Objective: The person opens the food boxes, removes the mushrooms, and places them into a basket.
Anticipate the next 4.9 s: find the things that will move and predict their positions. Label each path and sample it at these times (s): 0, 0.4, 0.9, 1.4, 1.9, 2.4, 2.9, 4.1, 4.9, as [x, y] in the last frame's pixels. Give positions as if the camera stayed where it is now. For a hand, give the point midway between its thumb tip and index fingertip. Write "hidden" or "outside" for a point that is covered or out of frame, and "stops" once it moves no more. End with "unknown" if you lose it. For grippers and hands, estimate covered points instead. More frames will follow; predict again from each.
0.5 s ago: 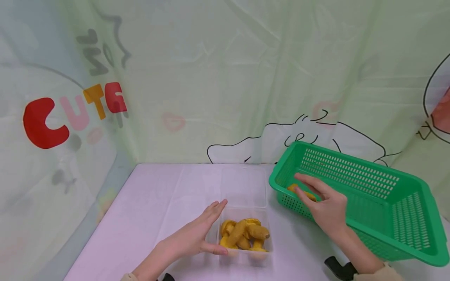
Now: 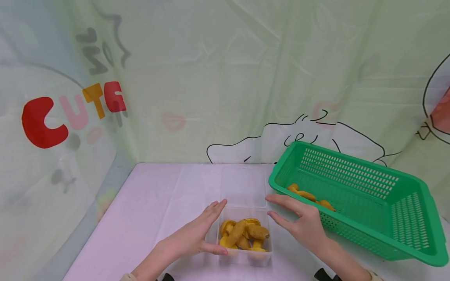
yellow mushroom: [256, 230] [256, 230] [256, 230] [255, 229] [255, 228] [257, 223] [274, 196] [378, 217] [378, 217]
right hand: [277, 206] [263, 227] [264, 235] [265, 232] [269, 222] [275, 214] [299, 189] [326, 177] [299, 184]

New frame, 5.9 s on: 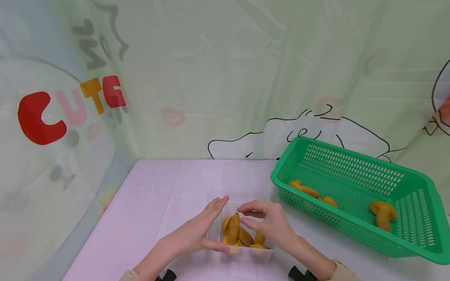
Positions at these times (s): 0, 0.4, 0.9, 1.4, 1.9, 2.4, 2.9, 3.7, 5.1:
yellow mushroom: [233, 230] [233, 230] [234, 232] [236, 233] [237, 233] [253, 215] [283, 186] [312, 174] [312, 172]
right hand: [249, 215] [246, 217] [248, 220] [251, 226] [253, 224] [278, 204] [312, 181] [327, 178] [252, 215]

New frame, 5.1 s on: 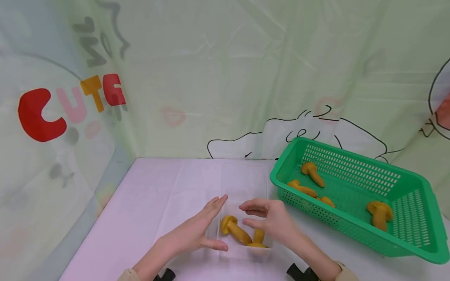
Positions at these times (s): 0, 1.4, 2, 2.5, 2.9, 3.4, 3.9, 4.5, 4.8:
yellow mushroom: [236, 229] [231, 226] [232, 227] [233, 226] [236, 217] [254, 196] [298, 176] [309, 181] [317, 181]
right hand: [251, 214] [250, 231] [250, 237] [248, 235] [250, 227] [269, 205] [311, 185] [329, 178] [325, 179]

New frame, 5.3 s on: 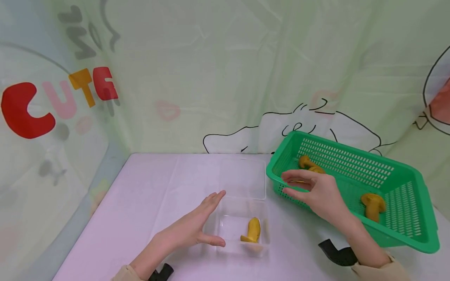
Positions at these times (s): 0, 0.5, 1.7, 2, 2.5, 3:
yellow mushroom: [253, 231] [253, 231] [245, 229] [246, 221] [278, 192] [307, 174]
right hand: [293, 183] [256, 224] [256, 232] [259, 220] [296, 189] [322, 175]

